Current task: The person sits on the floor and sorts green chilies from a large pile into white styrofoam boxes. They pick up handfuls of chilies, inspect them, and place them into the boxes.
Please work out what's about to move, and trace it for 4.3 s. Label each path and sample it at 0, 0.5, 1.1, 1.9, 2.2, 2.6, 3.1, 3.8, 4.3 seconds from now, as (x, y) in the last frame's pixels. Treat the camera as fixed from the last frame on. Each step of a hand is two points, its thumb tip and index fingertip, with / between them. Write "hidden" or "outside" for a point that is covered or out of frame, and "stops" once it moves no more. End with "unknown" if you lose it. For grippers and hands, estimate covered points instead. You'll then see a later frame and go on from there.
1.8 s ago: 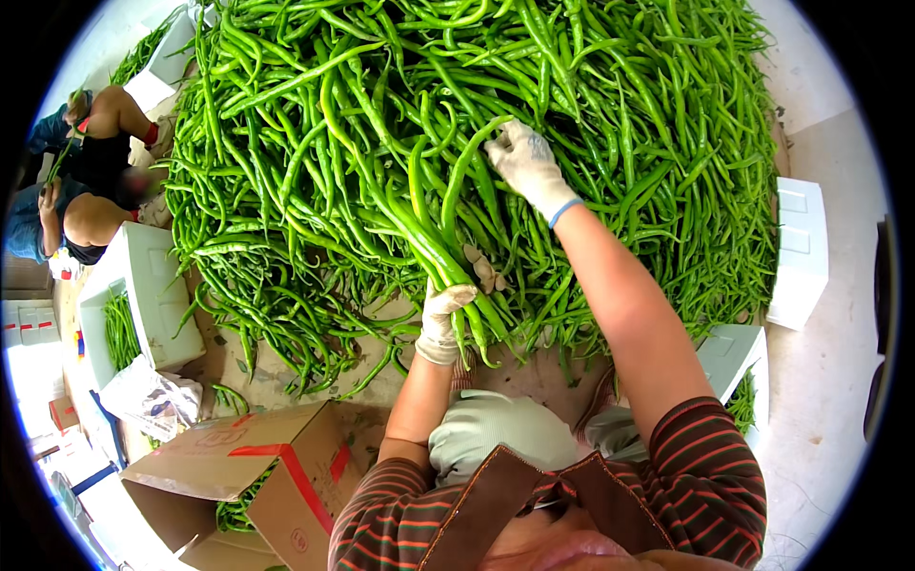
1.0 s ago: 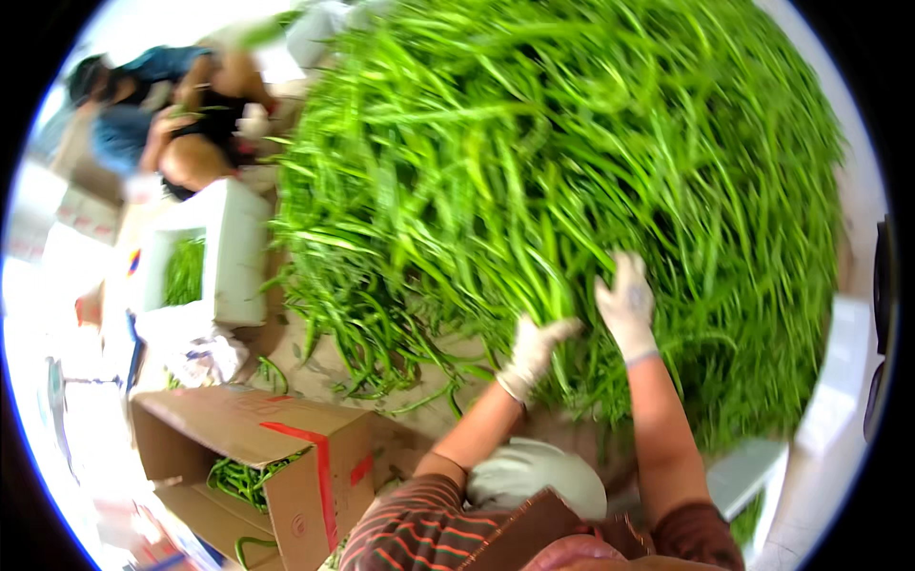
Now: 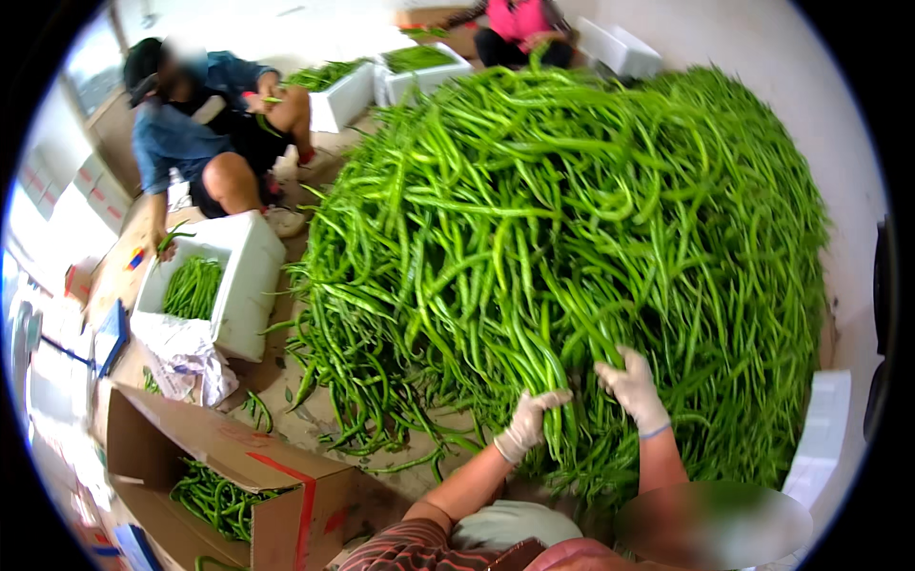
bunch of green chilies: (545, 374) (538, 383) (593, 351) (625, 370) (641, 405) (684, 495) outside outside outside
long green chili: (598, 335) (585, 363) hidden hidden hidden hidden hidden hidden hidden
left hand: (555, 398)/(563, 390) (554, 408)/(556, 392) (593, 391)/(601, 364) (611, 422)/(628, 395) (638, 447)/(651, 407) (677, 562)/(705, 504) outside outside outside
right hand: (599, 366)/(601, 356) (577, 401)/(580, 380) (592, 401)/(595, 378) (615, 435)/(610, 415) (608, 480)/(644, 417) outside/(654, 499) outside outside outside/(638, 565)

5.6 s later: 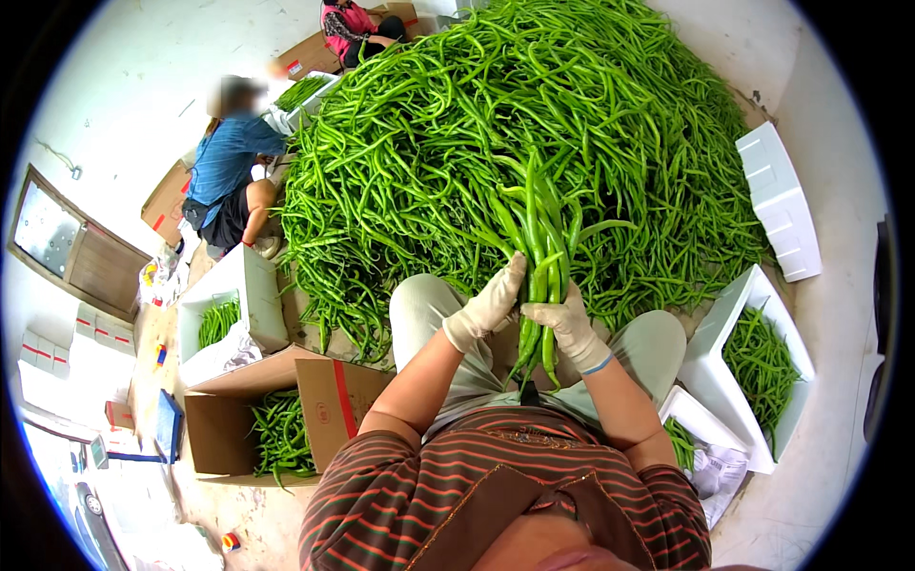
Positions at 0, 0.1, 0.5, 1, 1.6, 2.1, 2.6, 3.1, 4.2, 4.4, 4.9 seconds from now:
bunch of green chilies: (545, 254) (539, 253) (520, 269) (509, 282) (524, 275) (619, 277) (700, 493) (631, 507) (645, 460) (654, 443) (657, 450)
left hand: (519, 257)/(538, 255) (481, 246)/(486, 240) (479, 206)/(491, 188) (428, 193)/(466, 201) (472, 203)/(474, 193) (464, 173)/(468, 165) (508, 237)/(510, 238) (495, 262)/(496, 262) (507, 272)/(514, 277) (499, 279)/(506, 284) (495, 286)/(493, 289)
right hand: (528, 310)/(532, 274) (529, 309)/(533, 269) (520, 316)/(529, 275) (515, 328)/(516, 282) (523, 330)/(522, 299) (612, 326)/(626, 279) (681, 532)/(702, 509) (640, 532)/(634, 516) (635, 468)/(634, 476) (652, 448)/(647, 452) (651, 458)/(645, 462)

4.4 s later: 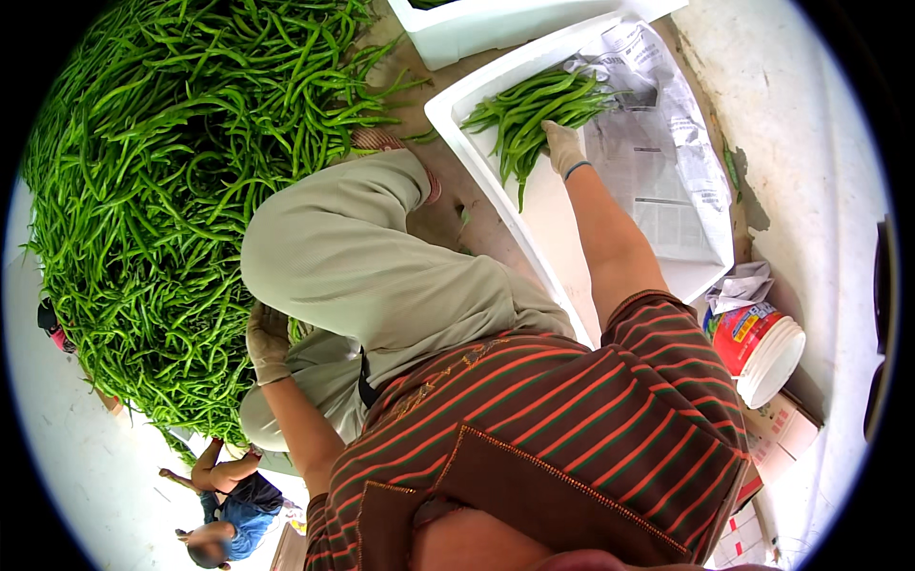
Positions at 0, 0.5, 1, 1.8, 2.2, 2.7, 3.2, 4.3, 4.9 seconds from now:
long green chili: hidden hidden hidden hidden hidden (164, 319) (197, 329) hidden hidden
handful of green chilies: hidden hidden hidden hidden hidden hidden hidden (161, 392) (133, 440)
left hand: (256, 301)/(265, 287) (263, 307)/(272, 295) (265, 323)/(265, 309) (213, 329)/(212, 323) (191, 306)/(186, 297) (158, 333)/(141, 338) (162, 359)/(159, 370) (167, 389)/(168, 389) (123, 441)/(118, 441)
right hand: (548, 126)/(551, 130) (560, 135)/(562, 141) (529, 126)/(529, 120) (170, 190)/(166, 183) (181, 300)/(181, 298) (172, 323)/(152, 316) (185, 310)/(179, 301) (208, 325)/(202, 321) (199, 314)/(193, 307)

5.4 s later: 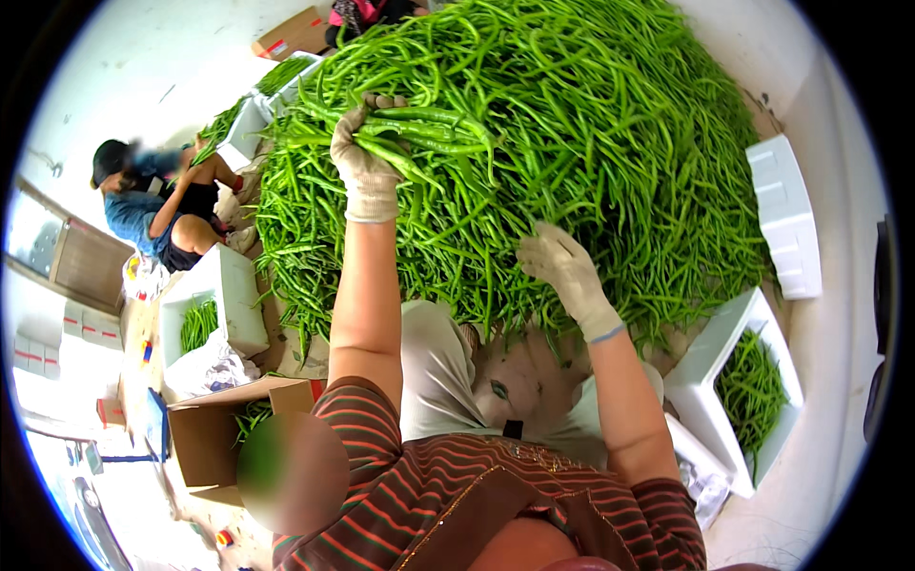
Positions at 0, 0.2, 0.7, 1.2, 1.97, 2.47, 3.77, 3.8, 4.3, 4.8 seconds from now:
handful of green chilies: (407, 136) (473, 182) (440, 182) (502, 194) (490, 192) (485, 173) (576, 247) (577, 245) (531, 220) (547, 233)
few green chilies: hidden hidden (548, 257) (562, 238) (665, 267) (840, 359) hidden hidden hidden hidden
left hand: (354, 115)/(367, 100) (427, 152)/(443, 137) (397, 162)/(406, 155) (459, 165)/(481, 161) (456, 160)/(473, 160) (499, 174)/(506, 141) (582, 272)/(597, 265) (581, 273)/(598, 267) (554, 211)/(562, 212) (566, 241)/(578, 237)
right hand: (537, 243)/(541, 224) (500, 253)/(518, 213) (534, 249)/(535, 256) (534, 224)/(535, 216) (624, 265)/(630, 252) (828, 343)/(833, 343) (614, 258)/(610, 241) (613, 258)/(610, 242) (634, 247)/(631, 236) (609, 237)/(604, 231)

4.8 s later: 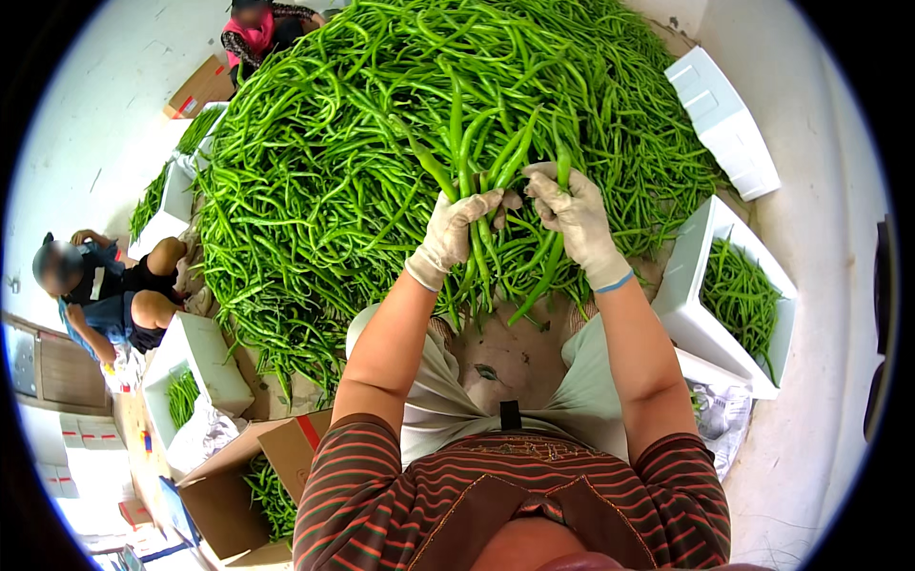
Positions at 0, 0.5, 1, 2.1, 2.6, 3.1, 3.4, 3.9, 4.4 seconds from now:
handful of green chilies: (472, 193) (489, 182) (446, 186) (487, 202) (491, 228) (469, 210) (489, 219) (606, 224) (524, 270)
left hand: (493, 194)/(506, 188) (509, 202)/(515, 184) (456, 166)/(466, 150) (503, 226)/(536, 212) (515, 218)/(539, 230) (470, 170)/(500, 194) (487, 175)/(510, 192) (442, 152)/(473, 149) (409, 144)/(420, 123)
right hand: (536, 176)/(530, 174) (537, 175)/(538, 169) (635, 157)/(623, 147) (576, 149)/(566, 146) (539, 220)/(524, 203) (587, 187)/(594, 176) (511, 250)/(488, 227) (659, 148)/(650, 158) (512, 214)/(496, 223)

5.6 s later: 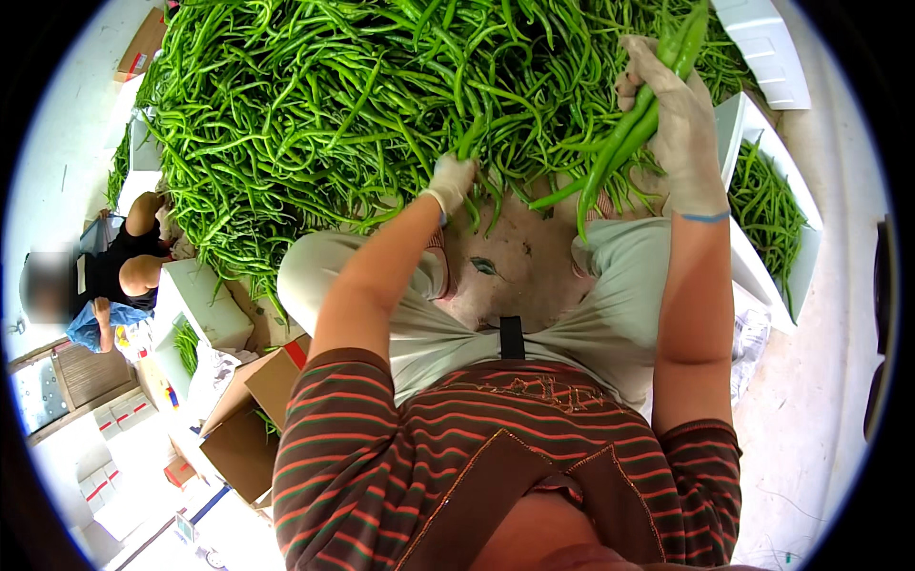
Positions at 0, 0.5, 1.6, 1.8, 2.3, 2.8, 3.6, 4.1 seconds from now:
handful of green chilies: (632, 126) (648, 117) (731, 292) (798, 346) (647, 391) (660, 329) (683, 314) (679, 310)
left hand: (475, 164)/(473, 165) (521, 172)/(525, 185) (731, 292)/(721, 237) (677, 214)/(671, 174) (371, 141)/(395, 145) (367, 152)/(383, 163) (376, 166)/(390, 174) (376, 174)/(388, 181)
right hand: (639, 47)/(632, 51) (638, 54)/(628, 58) (815, 213)/(791, 194) (868, 366)/(864, 357) (678, 364)/(673, 365) (661, 340)/(650, 369) (680, 284)/(668, 290) (662, 287)/(659, 281)

